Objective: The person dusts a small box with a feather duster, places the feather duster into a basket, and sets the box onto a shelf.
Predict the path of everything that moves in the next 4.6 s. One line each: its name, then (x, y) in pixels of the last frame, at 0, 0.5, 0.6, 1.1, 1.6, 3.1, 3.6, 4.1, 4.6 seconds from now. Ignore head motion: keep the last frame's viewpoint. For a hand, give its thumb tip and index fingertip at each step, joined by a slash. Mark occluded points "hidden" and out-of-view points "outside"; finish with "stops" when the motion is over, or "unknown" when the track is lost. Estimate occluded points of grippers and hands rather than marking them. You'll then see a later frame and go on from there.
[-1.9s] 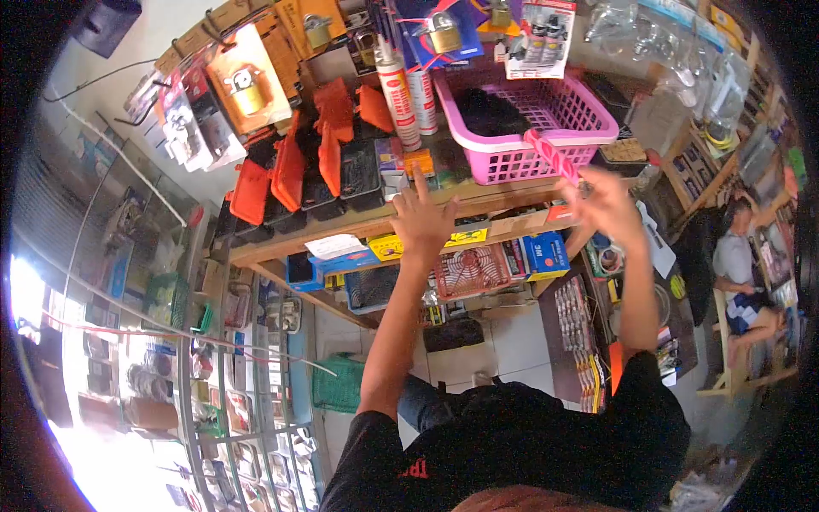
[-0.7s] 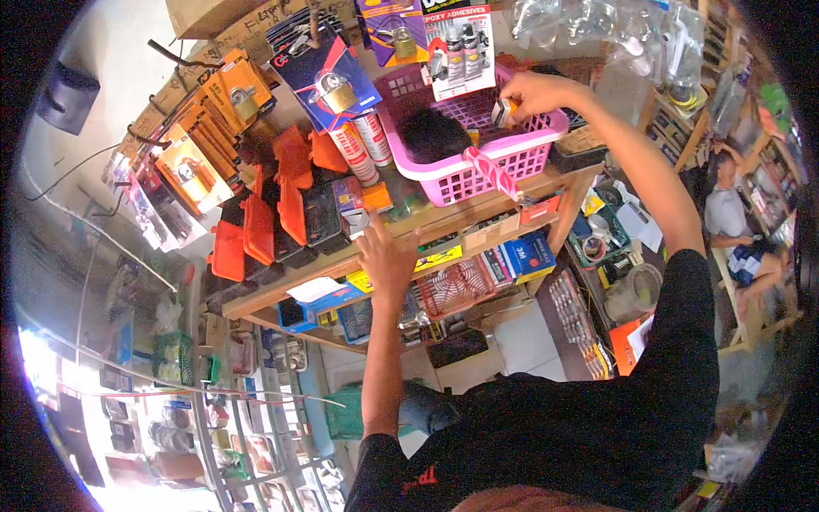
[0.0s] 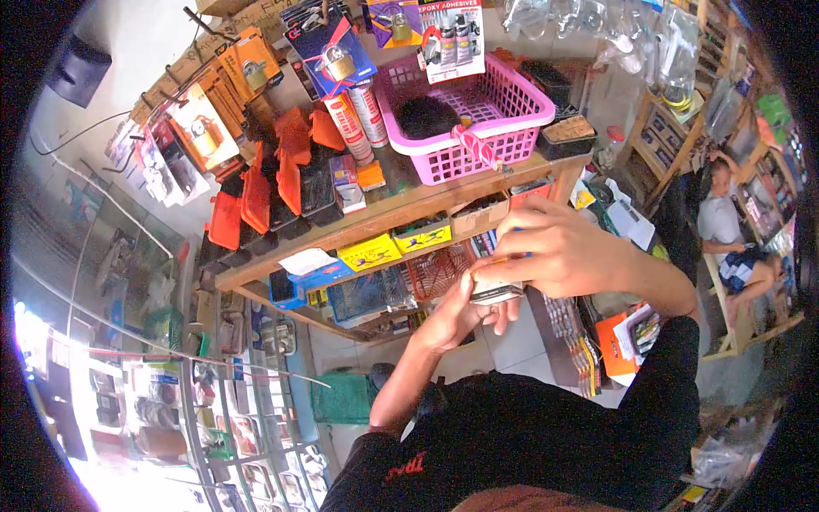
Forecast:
black feather duster with pink handle: (435, 120) (435, 120) (435, 120) (436, 124) (462, 186) (428, 366) (438, 335) (425, 364) (431, 343)
small orange and grey box: (496, 289) (427, 347) (420, 362) (405, 381) (389, 359) (362, 332) (360, 352) (359, 335) (359, 343)
left hand: (462, 273)/(511, 276) (415, 351)/(443, 348) (412, 365)/(437, 369) (402, 384)/(408, 368) (370, 347)/(392, 344) (332, 332)/(364, 316) (335, 334)/(365, 311) (337, 331)/(367, 314) (339, 332)/(356, 310)
right hand: (526, 270)/(488, 270) (492, 150)/(488, 118) (480, 124)/(480, 113) (480, 162)/(468, 137) (516, 253)/(508, 271) (501, 392)/(484, 373) (500, 389)/(484, 371) (499, 388)/(485, 373) (493, 393)/(480, 377)

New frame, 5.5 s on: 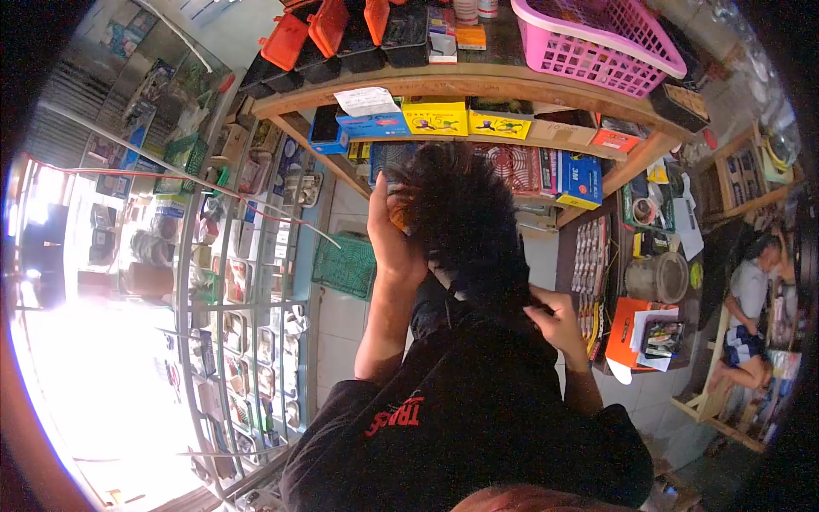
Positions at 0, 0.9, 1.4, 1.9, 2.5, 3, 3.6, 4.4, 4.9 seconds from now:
black feather duster with pink handle: (471, 233) (475, 232) (467, 242) (469, 255) (468, 251) (507, 207) (470, 223) (520, 199) (526, 200)
small orange and grey box: (402, 215) hidden hidden (417, 193) (417, 200) (417, 206) (423, 202) (430, 197) (447, 192)
left hand: (374, 178)/(419, 165) (394, 176)/(441, 166) (382, 178)/(427, 164) (380, 184)/(431, 170) (378, 180)/(424, 163) (386, 187)/(422, 168) (401, 185)/(435, 167) (411, 176)/(439, 178) (426, 180)/(446, 175)
right hand: (525, 310)/(524, 288) (533, 302)/(531, 292) (529, 313)/(527, 296) (535, 313)/(536, 299) (542, 305)/(541, 285) (542, 297)/(545, 274) (529, 303)/(530, 279) (546, 276)/(539, 271) (549, 278)/(540, 278)

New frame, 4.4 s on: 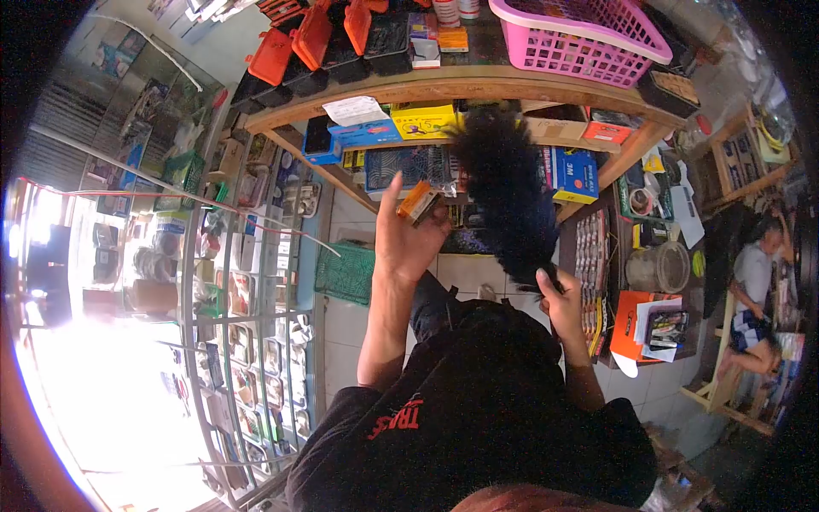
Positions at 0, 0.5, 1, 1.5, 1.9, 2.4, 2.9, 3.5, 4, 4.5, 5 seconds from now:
black feather duster with pink handle: (509, 198) (516, 199) (463, 233) (512, 211) (461, 246) (452, 237) (498, 197) (454, 254) (498, 233) (459, 264) (470, 245)
small orange and grey box: (417, 202) (433, 196) (413, 203) (388, 211) (405, 220) (423, 229) (438, 237) (415, 224) (393, 213) (394, 219) (394, 225)
left hand: (397, 183)/(425, 183) (411, 186)/(432, 180) (425, 235)/(424, 209) (369, 195)/(395, 193) (394, 222)/(414, 204) (433, 257)/(430, 225) (425, 211)/(442, 213) (424, 236)/(433, 224) (378, 199)/(404, 185) (377, 200)/(399, 182) (394, 219)/(407, 218)
right hand: (539, 273)/(533, 269) (542, 275)/(534, 276) (516, 303)/(528, 312) (540, 283)/(536, 275) (531, 311)/(526, 292) (522, 307)/(521, 290) (542, 277)/(540, 261) (528, 300)/(522, 280) (543, 312)/(538, 290) (531, 313)/(527, 293) (522, 305)/(535, 299)

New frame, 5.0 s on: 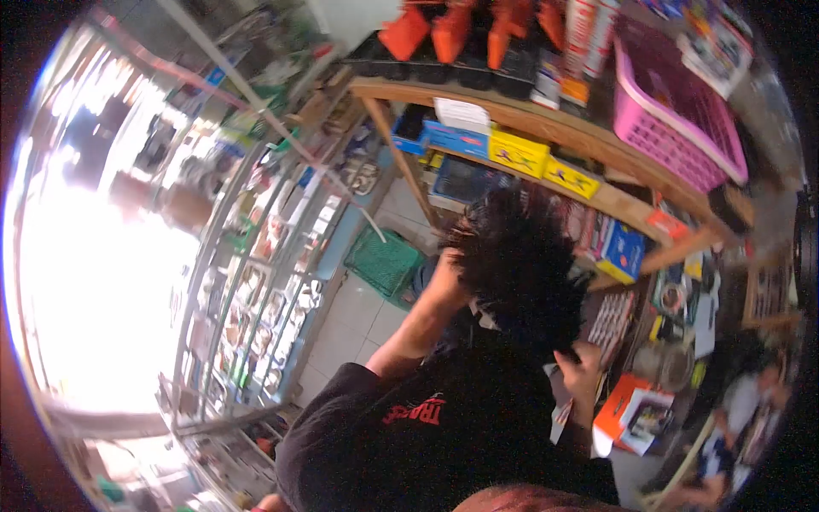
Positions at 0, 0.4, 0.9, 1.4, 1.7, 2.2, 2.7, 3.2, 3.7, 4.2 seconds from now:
black feather duster with pink handle: (531, 279) (544, 222) (471, 202) (377, 244) (377, 230) (418, 214) (406, 261) (455, 261) (465, 266) (495, 249)
small orange and grey box: (485, 235) (483, 239) (421, 251) hidden hidden hidden hidden hidden hidden (413, 222)
left hand: (486, 230)/(496, 234) (474, 223)/(489, 236) (405, 233)/(425, 231) (361, 246)/(371, 233) (365, 234)/(382, 225) (384, 239)/(407, 231) (388, 244)/(409, 232) (396, 227)/(406, 205) (396, 219)/(410, 202) (405, 202)/(425, 200)
right hand: (556, 348)/(567, 348) (546, 325)/(540, 313) (496, 290)/(488, 295) (453, 326)/(445, 320) (455, 314)/(456, 319) (485, 308)/(480, 304) (497, 324)/(487, 304) (525, 336)/(520, 317) (532, 342)/(531, 336) (540, 329)/(541, 334)

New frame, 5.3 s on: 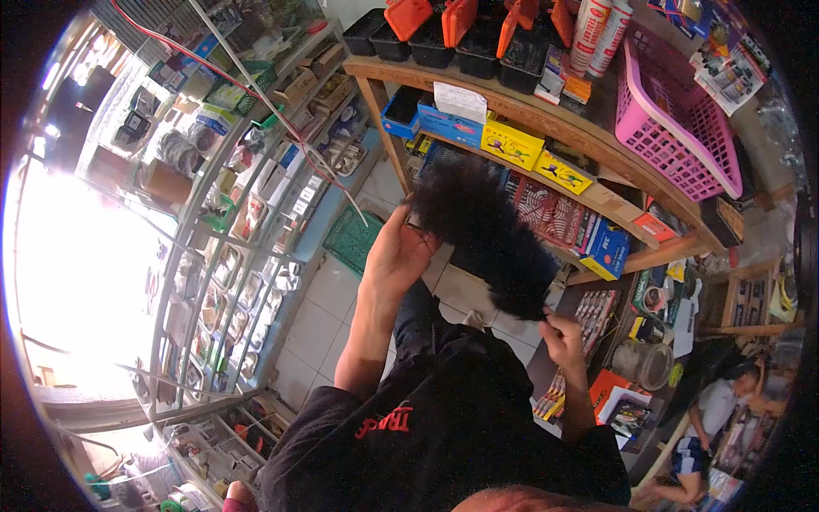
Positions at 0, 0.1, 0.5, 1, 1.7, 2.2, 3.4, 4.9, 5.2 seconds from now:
black feather duster with pink handle: (489, 241) (459, 263) (466, 266) (495, 242) (495, 240) (509, 230) (440, 275) (464, 275) (461, 272)
small orange and grey box: (416, 220) (417, 220) (420, 218) (425, 217) (430, 210) (434, 204) hidden (382, 243) (383, 237)
left hand: (406, 206)/(423, 193) (407, 212)/(423, 196) (405, 208)/(423, 193) (417, 200)/(434, 190) (423, 204)/(442, 190) (421, 198)/(442, 188) (365, 201)/(404, 176) (394, 259)/(378, 186) (391, 242)/(388, 178)
right hand: (539, 324)/(539, 308) (536, 325)/(537, 308) (542, 324)/(540, 307) (553, 322)/(551, 308) (547, 323)/(545, 310) (553, 316)/(554, 328) (507, 346)/(511, 352) (530, 348)/(539, 356) (535, 342)/(542, 351)

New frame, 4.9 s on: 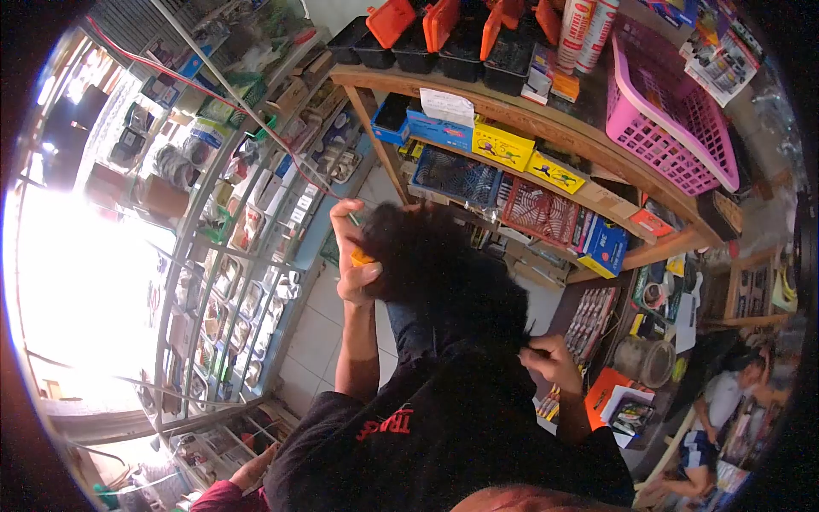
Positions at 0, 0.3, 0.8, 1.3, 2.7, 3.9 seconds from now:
black feather duster with pink handle: (454, 282) (451, 279) (451, 262) (464, 241) (450, 248) (443, 279)
small orange and grey box: (365, 257) (366, 251) (382, 229) (394, 212) hidden hidden
left hand: (376, 273)/(360, 200) (374, 256)/(370, 191) (380, 210)/(410, 183) (379, 199)/(416, 182) (393, 202)/(415, 188) (394, 209)/(404, 197)
right hand: (523, 353)/(533, 360) (527, 347)/(536, 355) (510, 337)/(508, 340) (512, 328)/(514, 332) (503, 328)/(500, 326) (517, 329)/(524, 338)

